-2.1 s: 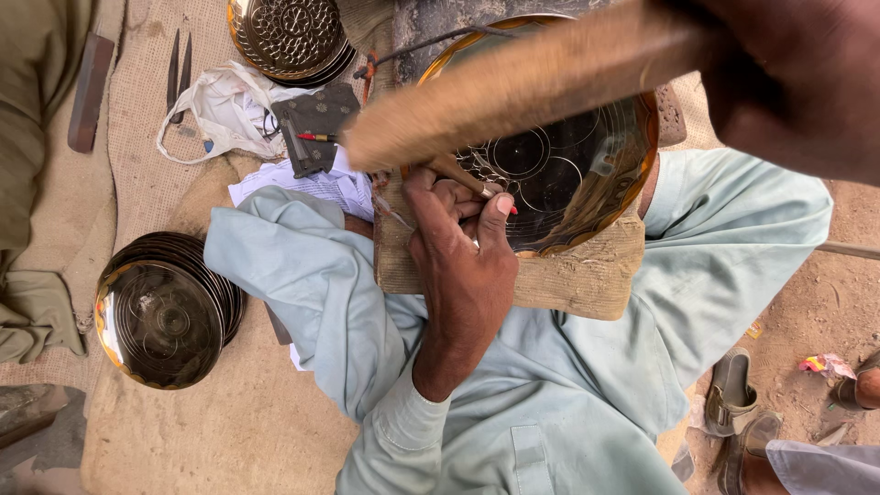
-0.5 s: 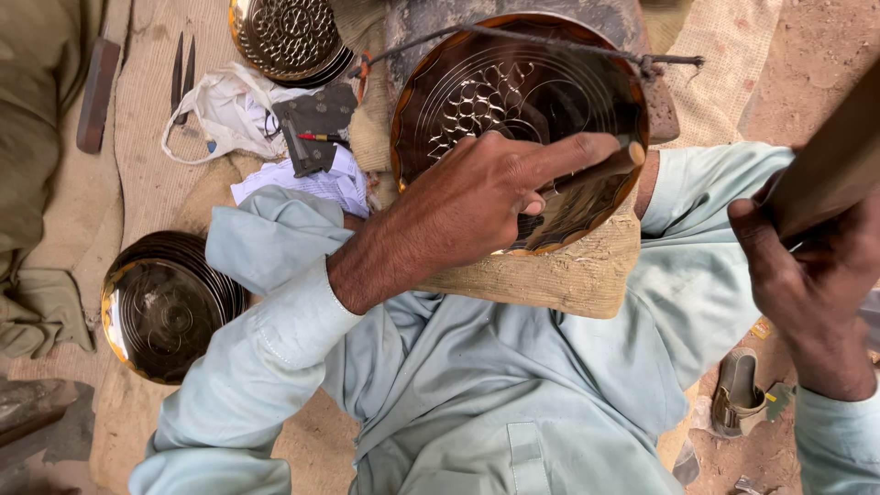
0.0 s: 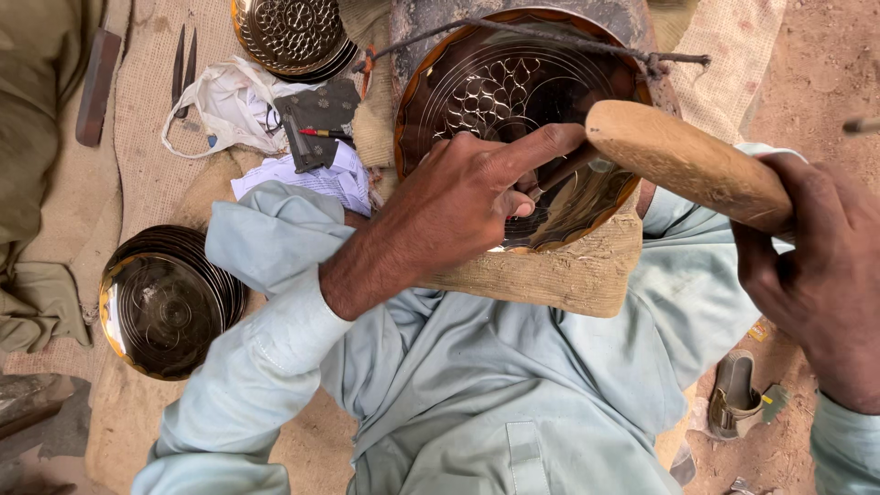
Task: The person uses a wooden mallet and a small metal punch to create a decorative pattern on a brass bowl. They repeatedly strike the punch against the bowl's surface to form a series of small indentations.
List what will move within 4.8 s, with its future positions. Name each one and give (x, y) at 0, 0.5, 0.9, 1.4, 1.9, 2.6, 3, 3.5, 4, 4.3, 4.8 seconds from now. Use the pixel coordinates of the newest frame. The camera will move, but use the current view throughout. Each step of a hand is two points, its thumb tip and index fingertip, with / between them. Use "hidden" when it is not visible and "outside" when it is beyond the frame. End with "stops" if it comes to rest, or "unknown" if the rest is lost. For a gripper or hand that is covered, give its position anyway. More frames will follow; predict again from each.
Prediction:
wooden mallet stick: (694, 165) (814, 227) (817, 114) (552, 42) (455, 96) (801, 78) (804, 88) (683, 90) (673, 77) (693, 92) (687, 74)
small punch with wooden handle: (567, 165) (605, 200) (585, 159) (461, 150) (443, 157) (499, 138) (547, 142) (471, 100) (465, 103) (468, 106) (513, 114)
left hand: (541, 201)/(590, 129) (547, 206)/(653, 179) (527, 189)/(596, 133) (496, 189)/(456, 139) (495, 177)/(435, 146) (517, 182)/(491, 108) (526, 187)/(543, 107) (513, 161)/(472, 72) (522, 159)/(479, 81) (519, 170)/(482, 102) (530, 165)/(522, 76)
right hand: (731, 206)/(771, 171) (729, 229)/(774, 217) (719, 186)/(773, 152) (746, 82)/(722, 48) (769, 111)/(775, 60) (759, 117)/(789, 65) (791, 154)/(778, 87) (740, 168)/(772, 122) (708, 174)/(742, 117) (713, 187)/(746, 124) (714, 172)/(749, 119)

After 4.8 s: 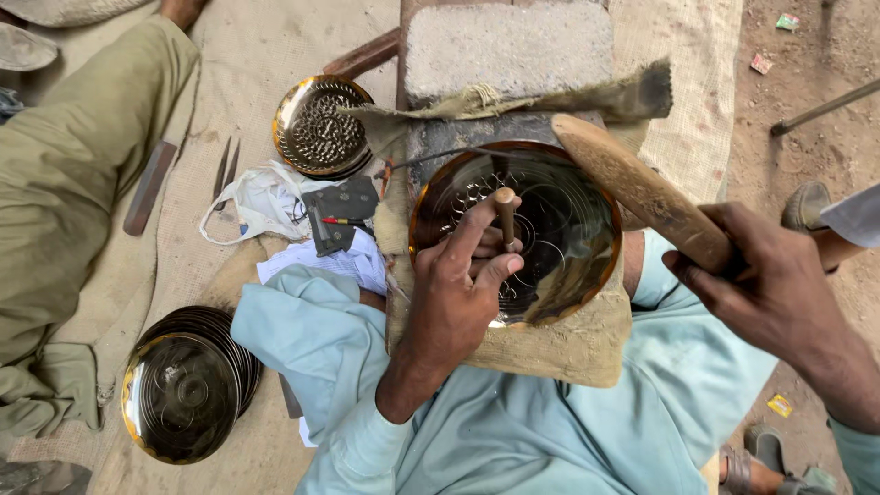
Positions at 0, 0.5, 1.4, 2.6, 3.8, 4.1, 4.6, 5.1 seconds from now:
wooden mallet stick: (643, 190) (602, 159) (504, 188) (605, 201) (679, 223) (616, 188) (476, 140) (479, 175)
small punch with wooden handle: (506, 220) (520, 224) (482, 250) (519, 242) (535, 236) (538, 237) (470, 246) (468, 247)
left hand: (520, 258)/(511, 193) (520, 260)/(517, 204) (505, 278)/(479, 243) (525, 273)/(516, 216) (522, 273)/(538, 205) (521, 274)/(536, 211) (504, 276)/(472, 248) (506, 269)/(471, 241)
right hand: (675, 266)/(697, 225) (696, 209)/(708, 159) (697, 207)/(667, 170) (705, 241)/(703, 188) (703, 278)/(741, 249) (704, 223)/(712, 172) (657, 189)/(632, 131) (654, 188)/(649, 154)

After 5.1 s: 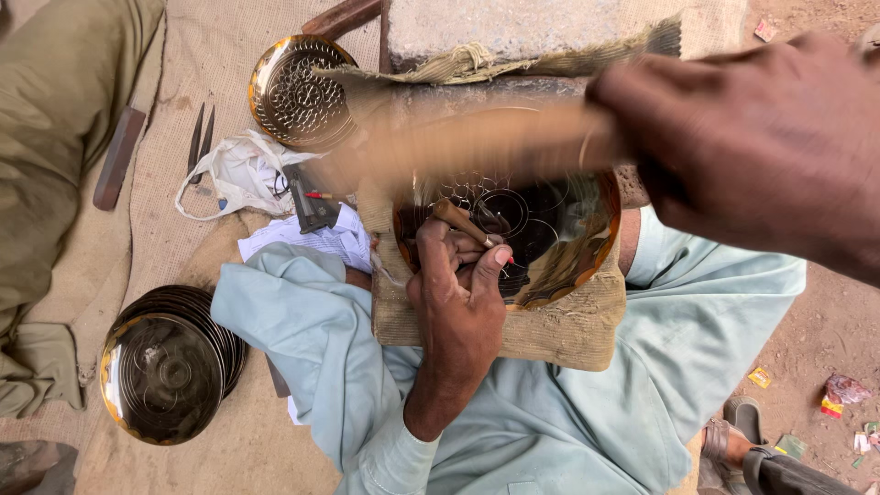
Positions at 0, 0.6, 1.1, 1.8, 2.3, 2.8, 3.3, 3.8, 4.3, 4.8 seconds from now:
wooden mallet stick: (474, 146) (618, 139) (622, 193) (706, 315) (658, 77) (478, 133) (538, 72) (643, 108) (848, 293) (575, 151)
small punch with wooden handle: (463, 224) (538, 212) (546, 238) (605, 296) (497, 208) (467, 221) (485, 215) (489, 174) (621, 251) (494, 214)
left hand: (505, 248)/(467, 218) (533, 255)/(532, 187) (521, 265)/(545, 201) (539, 291)/(621, 276) (517, 247)/(499, 193) (515, 245)/(479, 232) (524, 248)/(492, 209) (515, 234)/(505, 174) (559, 252)/(653, 234) (523, 228)/(502, 207)
right hand: (666, 158)/(661, 120) (729, 225)/(730, 161) (694, 240)/(701, 193) (658, 310)/(689, 312) (680, 174)/(704, 110) (655, 117)/(599, 38) (672, 153)/(684, 87) (680, 222)/(717, 161) (739, 290)/(789, 275) (746, 157)/(678, 88)

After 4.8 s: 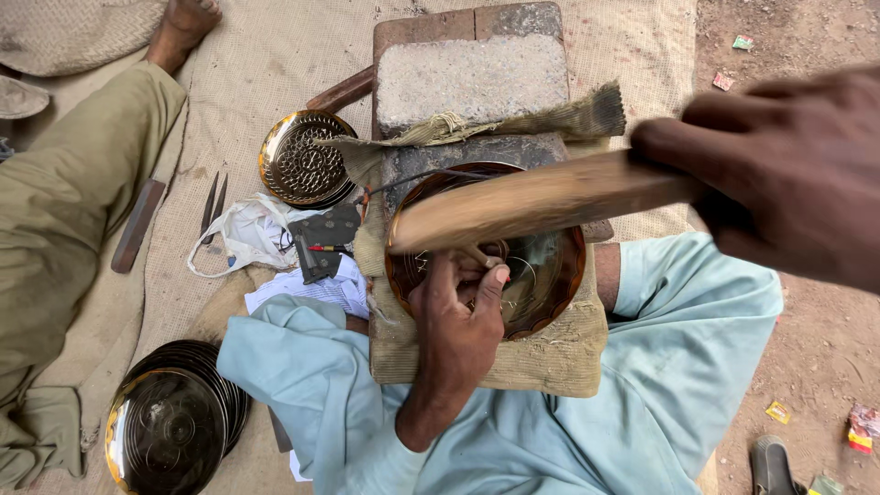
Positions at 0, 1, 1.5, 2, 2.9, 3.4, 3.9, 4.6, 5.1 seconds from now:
wooden mallet stick: (543, 199) (669, 350) (771, 189) (522, 190) (479, 187) (552, 197) (747, 229) (710, 356) (668, 320)
small punch with wooden handle: (477, 256) (601, 328) (567, 252) (483, 246) (480, 244) (509, 245) (571, 261) (597, 286) (594, 299)
left hand: (504, 268)/(484, 250) (550, 295)/(624, 315) (528, 275)/(571, 235) (501, 274)/(479, 230) (506, 270)/(484, 239) (513, 267)/(501, 209) (527, 277)/(586, 232) (554, 291)/(628, 282) (532, 269)/(642, 290)
right hand: (686, 199)/(620, 146) (662, 332)/(689, 336) (689, 265)/(708, 223) (665, 190)/(622, 131) (643, 161)/(636, 126) (691, 209)/(671, 180) (688, 295)/(699, 269) (645, 336)/(668, 338) (666, 321)/(700, 321)

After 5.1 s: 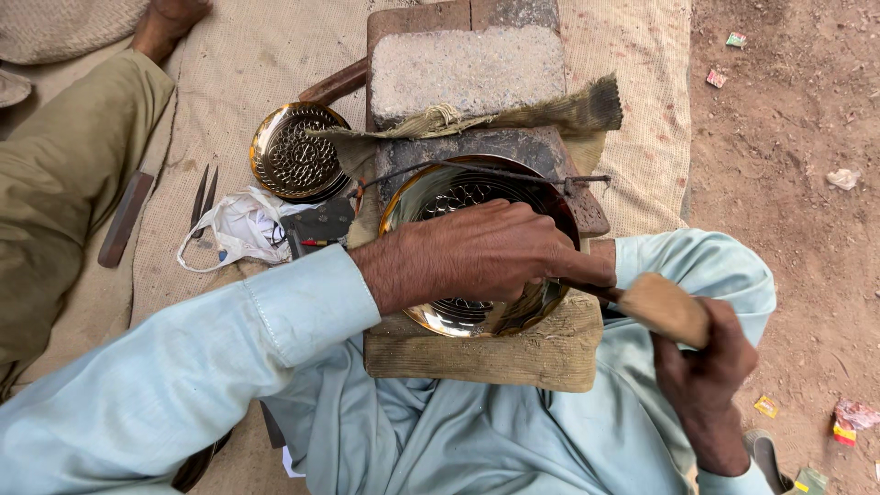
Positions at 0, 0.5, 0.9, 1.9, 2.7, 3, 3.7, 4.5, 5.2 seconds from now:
wooden mallet stick: (665, 311) (735, 135) (539, 147) (502, 184) (658, 207) (801, 309) (706, 272) (685, 250) (688, 166)
small punch with wooden handle: (591, 287) (548, 216) (488, 209) (480, 233) (565, 232) (600, 276) (500, 185) (483, 228) (517, 234)
left hand: (529, 258)/(639, 278) (508, 243)/(552, 193) (503, 245)/(491, 191) (507, 247)/(477, 218) (535, 256)/(576, 203) (540, 272)/(619, 259) (454, 225)/(496, 173) (480, 266)/(490, 205) (490, 270)/(521, 211)
right hand: (663, 312)/(697, 312) (689, 228)/(712, 181) (662, 181)/(659, 117) (635, 159)/(600, 104) (699, 256)/(732, 230) (676, 302)/(699, 304) (658, 313)/(691, 314) (659, 303)/(687, 268) (680, 243)/(689, 198)

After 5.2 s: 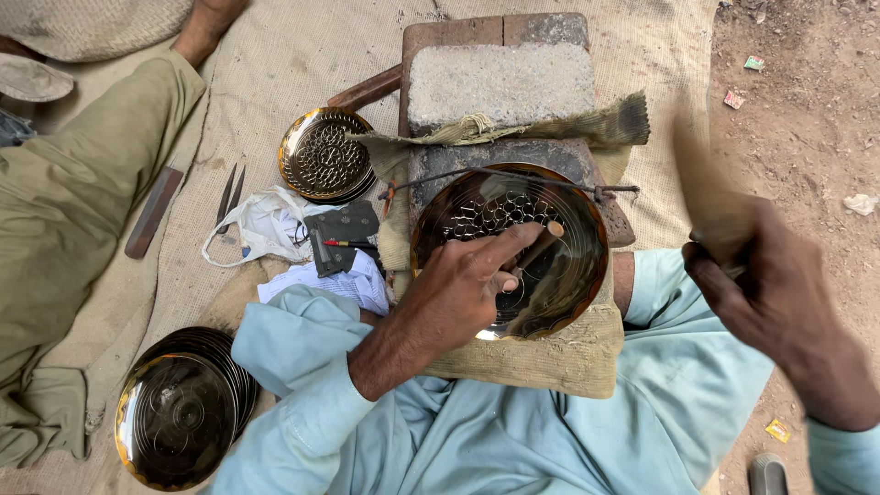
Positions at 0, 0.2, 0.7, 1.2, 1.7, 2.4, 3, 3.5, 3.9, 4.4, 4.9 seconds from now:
wooden mallet stick: (708, 186) (660, 134) (522, 198) (535, 192) (641, 181) (701, 358) (714, 322) (749, 256) (654, 148) (537, 195) (667, 211)
small punch with wooden handle: (538, 246) (512, 240) (464, 260) (484, 251) (515, 237) (582, 322) (587, 281) (575, 258) (522, 224) (496, 235) (565, 253)
left hand: (509, 280)/(543, 224) (505, 279)/(513, 217) (489, 272)/(465, 253) (500, 270)/(479, 237) (511, 274)/(514, 215) (528, 306)/(602, 309) (532, 278)/(614, 262) (527, 274)/(586, 238) (498, 259)/(524, 201) (502, 261)/(491, 213) (523, 267)/(579, 233)
right hand: (698, 261)/(709, 217) (695, 223)/(695, 174) (665, 181)/(636, 136) (669, 178)/(652, 127) (706, 238)/(711, 182) (648, 348)/(690, 322) (666, 333)/(698, 326) (675, 307)/(709, 274) (682, 245)/(683, 190) (671, 223)/(649, 168) (650, 287)/(683, 253)

